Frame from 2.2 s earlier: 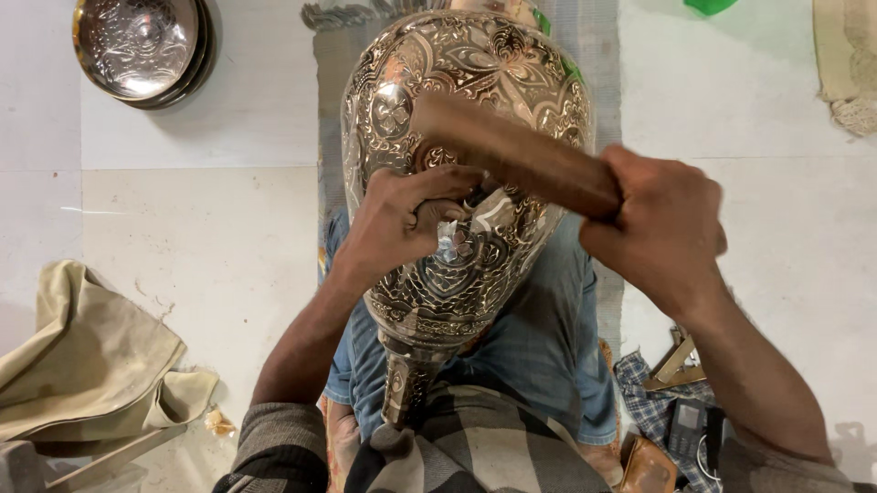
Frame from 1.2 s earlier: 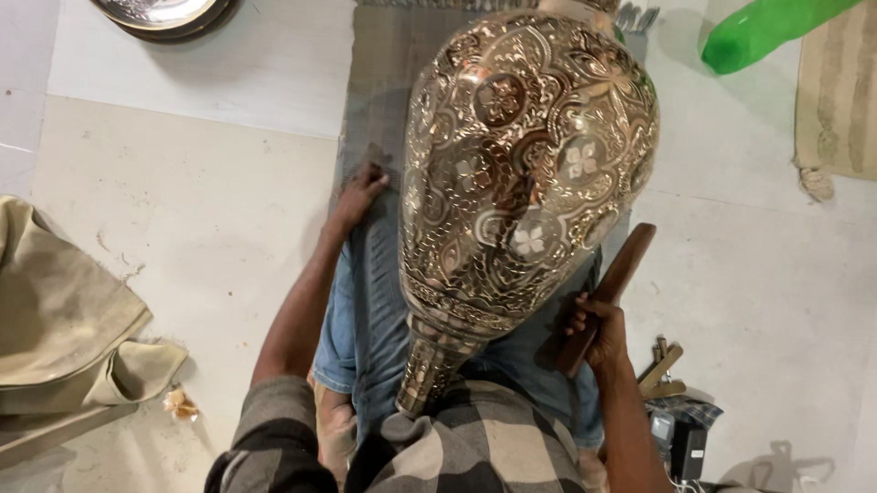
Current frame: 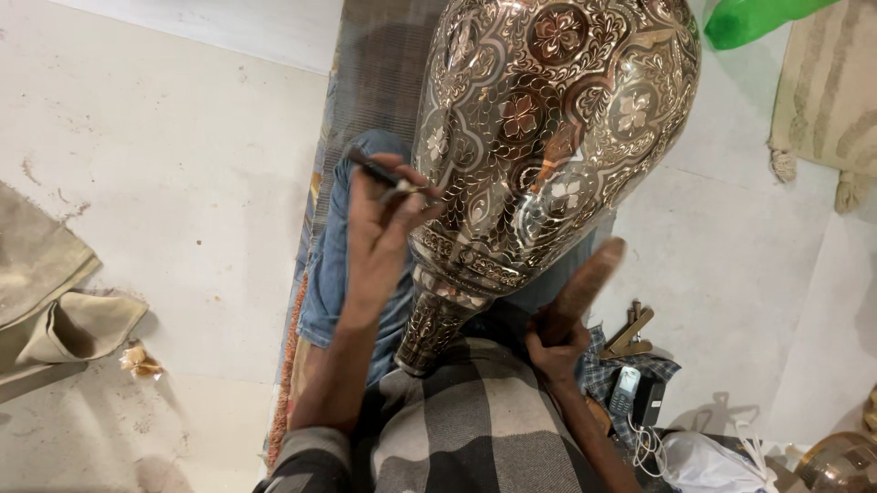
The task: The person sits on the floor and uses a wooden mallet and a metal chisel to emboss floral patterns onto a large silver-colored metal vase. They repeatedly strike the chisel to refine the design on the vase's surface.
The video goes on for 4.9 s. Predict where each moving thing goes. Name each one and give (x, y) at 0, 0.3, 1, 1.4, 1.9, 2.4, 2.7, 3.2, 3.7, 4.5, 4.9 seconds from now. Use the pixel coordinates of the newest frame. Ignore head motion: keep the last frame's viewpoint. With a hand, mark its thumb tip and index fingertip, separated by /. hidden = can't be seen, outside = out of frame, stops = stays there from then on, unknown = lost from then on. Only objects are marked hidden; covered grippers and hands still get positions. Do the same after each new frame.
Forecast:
wooden mallet stick: (575, 299) (590, 278) (488, 119) (360, 61) (390, 104) (357, 94) (406, 125) (427, 137) (388, 117) (388, 125) (397, 120)
small metal chisel: (389, 175) (446, 149) (452, 174) (456, 176) (459, 177) (459, 179) (467, 182) stops
left hand: (415, 202)/(401, 170) (475, 173)/(451, 126) (476, 186)/(453, 152) (477, 186)/(453, 155) (478, 186)/(452, 154) (476, 185)/(455, 156) (477, 186)/(462, 159) (473, 189)/(460, 158) (476, 192)/(466, 160) stops
right hand: (530, 319)/(543, 308) (540, 303)/(549, 297) (620, 194)/(610, 131) (574, 137)/(551, 87) (541, 115)/(564, 85) (543, 123)/(556, 94) (529, 114)/(556, 93) (537, 142)/(567, 105) (545, 131)/(560, 104) (554, 150)/(566, 113) (548, 142)/(556, 90)

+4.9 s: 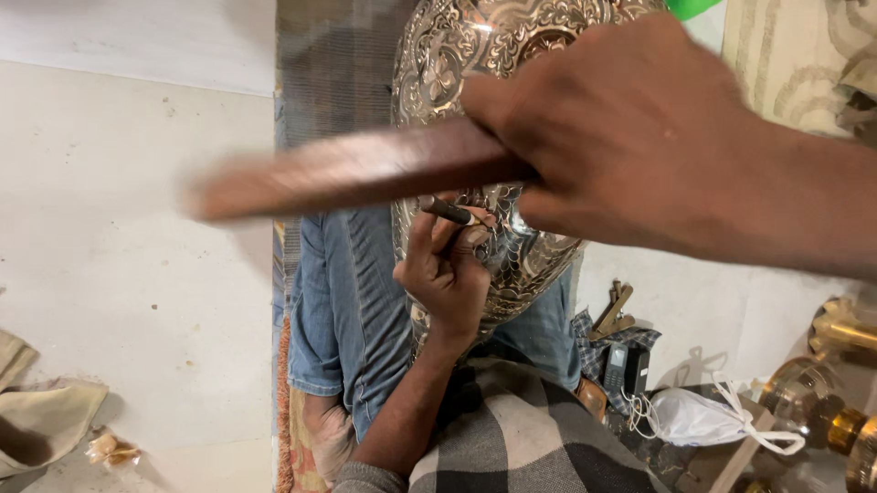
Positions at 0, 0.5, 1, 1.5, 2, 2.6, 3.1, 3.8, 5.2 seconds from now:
wooden mallet stick: (370, 167) (391, 168) (397, 166) (371, 174) (455, 183) (471, 199) (415, 180) (352, 167) (461, 192)
small metal chisel: (455, 214) (458, 215) (461, 216) (469, 223) (472, 225) (469, 227) (467, 229) (468, 227) (478, 232)
left hand: (465, 225)/(444, 188) (470, 225)/(448, 191) (470, 226)/(453, 196) (468, 231)/(455, 202) (474, 227)/(455, 195) (474, 232)/(440, 202) (467, 235)/(430, 205) (477, 232)/(444, 209) (471, 241)/(459, 210)
right hand: (541, 176)/(544, 120) (567, 175)/(575, 124) (558, 187)/(561, 129) (579, 209)/(560, 152) (605, 210)/(613, 165) (616, 258)/(576, 185) (625, 234)/(597, 190) (582, 235)/(568, 162) (628, 229)/(618, 176)

